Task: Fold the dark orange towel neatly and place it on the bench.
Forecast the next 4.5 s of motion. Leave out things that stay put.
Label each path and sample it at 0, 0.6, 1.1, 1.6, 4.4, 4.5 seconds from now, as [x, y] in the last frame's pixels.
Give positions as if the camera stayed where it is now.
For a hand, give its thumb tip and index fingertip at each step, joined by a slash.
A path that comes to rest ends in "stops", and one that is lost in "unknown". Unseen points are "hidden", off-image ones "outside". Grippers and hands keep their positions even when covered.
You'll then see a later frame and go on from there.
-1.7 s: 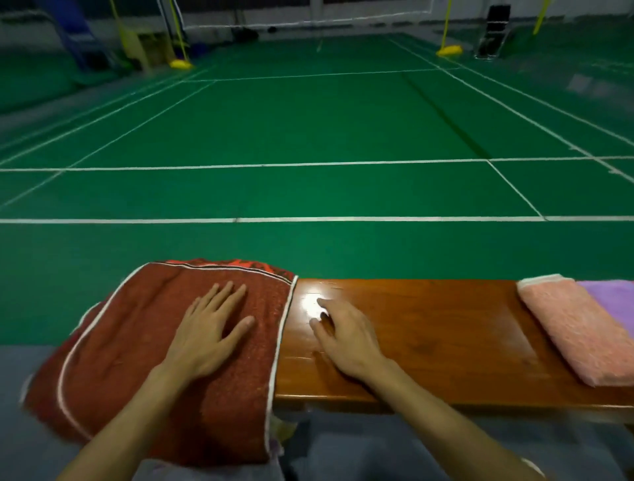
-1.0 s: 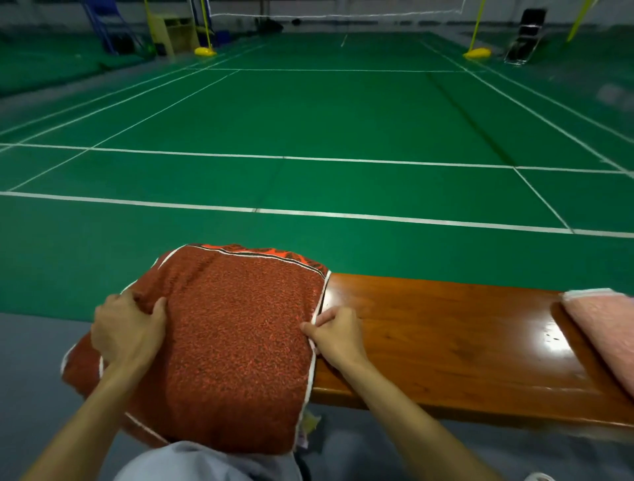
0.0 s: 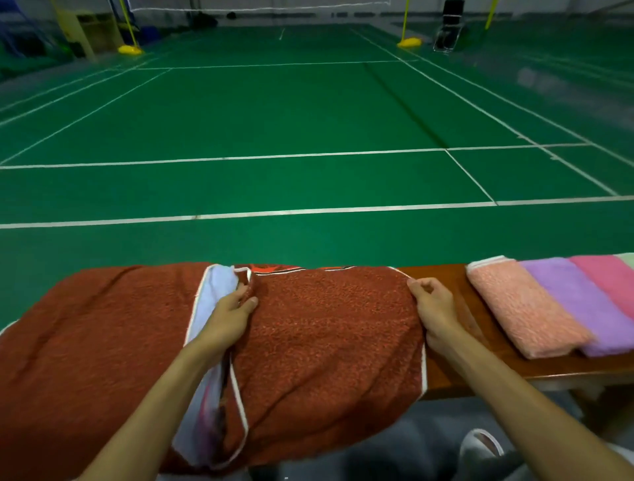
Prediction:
dark orange towel with leaf-patterned band: [327, 352] [362, 344] [350, 341] [350, 341] [351, 332] [351, 332]
left hand: [253, 302]/[262, 292] [306, 301]/[280, 282] [318, 330]/[306, 294] [294, 320]/[269, 297] unknown
right hand: [408, 281]/[408, 289] [417, 295]/[436, 288] [372, 336]/[368, 299] [413, 312]/[422, 291] [466, 365]/[456, 366] [461, 370]/[450, 368]

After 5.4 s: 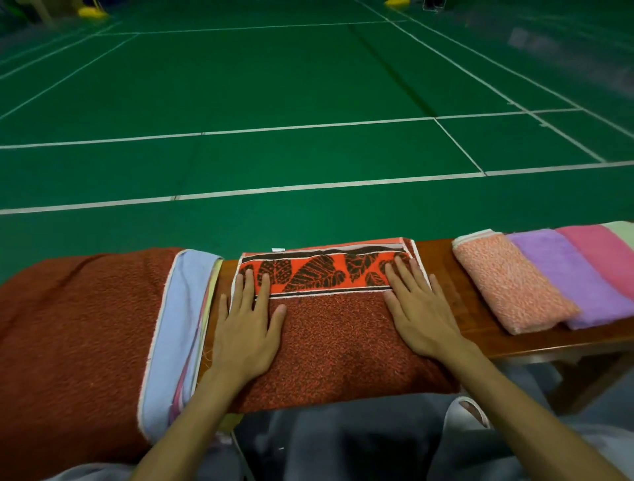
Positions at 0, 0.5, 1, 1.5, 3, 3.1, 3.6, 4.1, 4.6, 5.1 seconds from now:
dark orange towel with leaf-patterned band: [335, 325] [336, 327] [333, 322] [331, 308] [330, 305] [330, 305] [336, 319] [338, 312] stops
left hand: [280, 304]/[264, 274] [253, 299]/[241, 307] [247, 282]/[240, 290] [229, 271]/[236, 270] [256, 320]/[251, 314] [250, 316]/[250, 316] [244, 330]/[236, 330] [246, 294]/[257, 284] [256, 293]/[239, 285] [321, 313]/[310, 278]
right hand: [387, 292]/[387, 265] [404, 280]/[421, 289] [406, 282]/[416, 283] [431, 254]/[427, 253] [405, 303]/[421, 302] [404, 306]/[416, 298] [405, 320]/[416, 297] [415, 293]/[429, 288] [422, 275]/[437, 252] [360, 314]/[361, 276]

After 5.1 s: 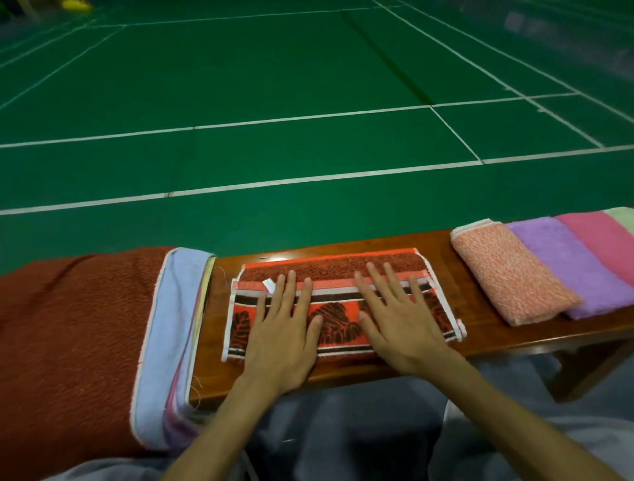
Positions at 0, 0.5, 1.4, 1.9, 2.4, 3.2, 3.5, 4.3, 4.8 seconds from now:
dark orange towel with leaf-patterned band: [339, 305] [339, 302] [325, 295] [301, 297] [301, 299] [320, 308] [330, 320] [321, 292] [327, 293]
left hand: [319, 311]/[307, 275] [319, 303]/[292, 267] [309, 245]/[334, 251] [265, 270]/[247, 249] [289, 302]/[287, 266] [330, 379]/[315, 305] [313, 392]/[321, 330] [282, 266]/[265, 284] [327, 282]/[325, 261]
right hand: [359, 310]/[358, 270] [415, 281]/[446, 267] [325, 280]/[323, 218] [319, 320]/[313, 268] [303, 313]/[312, 264] [358, 385]/[346, 303] [379, 373]/[356, 331] [349, 256]/[370, 267] [339, 277]/[336, 252]

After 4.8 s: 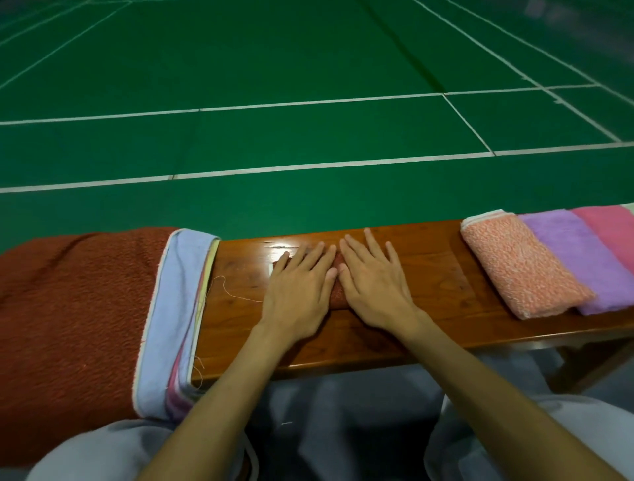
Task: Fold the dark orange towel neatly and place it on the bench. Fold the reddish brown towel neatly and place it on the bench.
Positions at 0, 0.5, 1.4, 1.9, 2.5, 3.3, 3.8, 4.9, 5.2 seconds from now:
dark orange towel with leaf-patterned band: [335, 279] [335, 279] [356, 253] [555, 208] outside outside outside hidden hidden
reddish brown towel with white edging: [75, 332] [75, 332] [75, 332] [75, 332] [75, 332] [75, 332] [75, 332] [10, 373] [5, 372]
left hand: [332, 268]/[331, 247] [294, 255]/[292, 241] [327, 251]/[323, 246] [529, 182]/[513, 171] outside outside [510, 224]/[493, 182] outside outside
right hand: [344, 264]/[342, 238] [365, 261]/[361, 238] [384, 242]/[402, 215] [595, 201]/[600, 196] outside outside [516, 234]/[533, 200] [128, 303]/[148, 293] [127, 295]/[125, 299]

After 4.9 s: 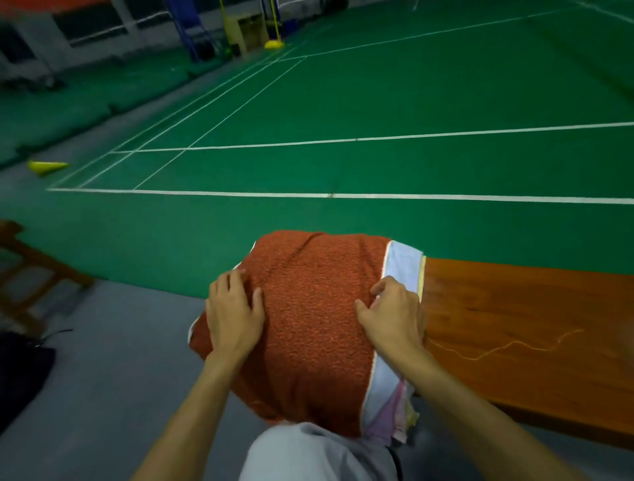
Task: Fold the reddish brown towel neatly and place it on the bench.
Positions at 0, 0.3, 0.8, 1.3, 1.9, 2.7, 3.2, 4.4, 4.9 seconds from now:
reddish brown towel with white edging: [305, 327] [307, 325] [367, 332] [582, 365] [629, 371] outside [619, 362] [613, 358] [593, 370]
left hand: [259, 290]/[246, 280] [255, 277]/[254, 281] [311, 287]/[288, 284] [516, 327]/[486, 301] [496, 312]/[491, 313] [484, 324]/[485, 293] [460, 278]/[462, 285] [468, 344]/[437, 359] [471, 338]/[449, 327]
right hand: [359, 295]/[372, 290] [363, 288]/[364, 291] [464, 259]/[469, 263] outside outside outside outside outside outside

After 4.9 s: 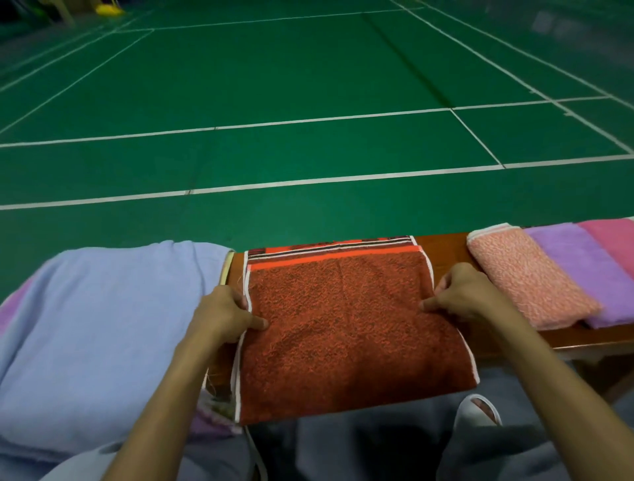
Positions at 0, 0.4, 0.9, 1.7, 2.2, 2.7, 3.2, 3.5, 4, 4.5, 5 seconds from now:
reddish brown towel with white edging: [347, 327] [348, 324] [347, 316] [349, 323] [337, 302] [336, 314] [341, 316] [341, 316] [348, 314] [342, 294] [347, 292]
left hand: [267, 325]/[244, 320] [266, 295]/[268, 300] [252, 260]/[268, 264] [267, 320]/[275, 298] [262, 304]/[246, 245] [267, 308]/[255, 284] [286, 295]/[273, 262] [289, 290]/[275, 258] [271, 299]/[256, 301] [256, 283]/[250, 254] [247, 282]/[247, 265]
right hand: [418, 311]/[442, 309] [428, 278]/[442, 300] [428, 232]/[428, 232] [414, 288]/[401, 286] [402, 307]/[391, 242] [414, 282]/[439, 273] [387, 290]/[389, 255] [402, 279]/[406, 254] [416, 278]/[430, 286] [444, 272]/[429, 234] [456, 263]/[436, 248]

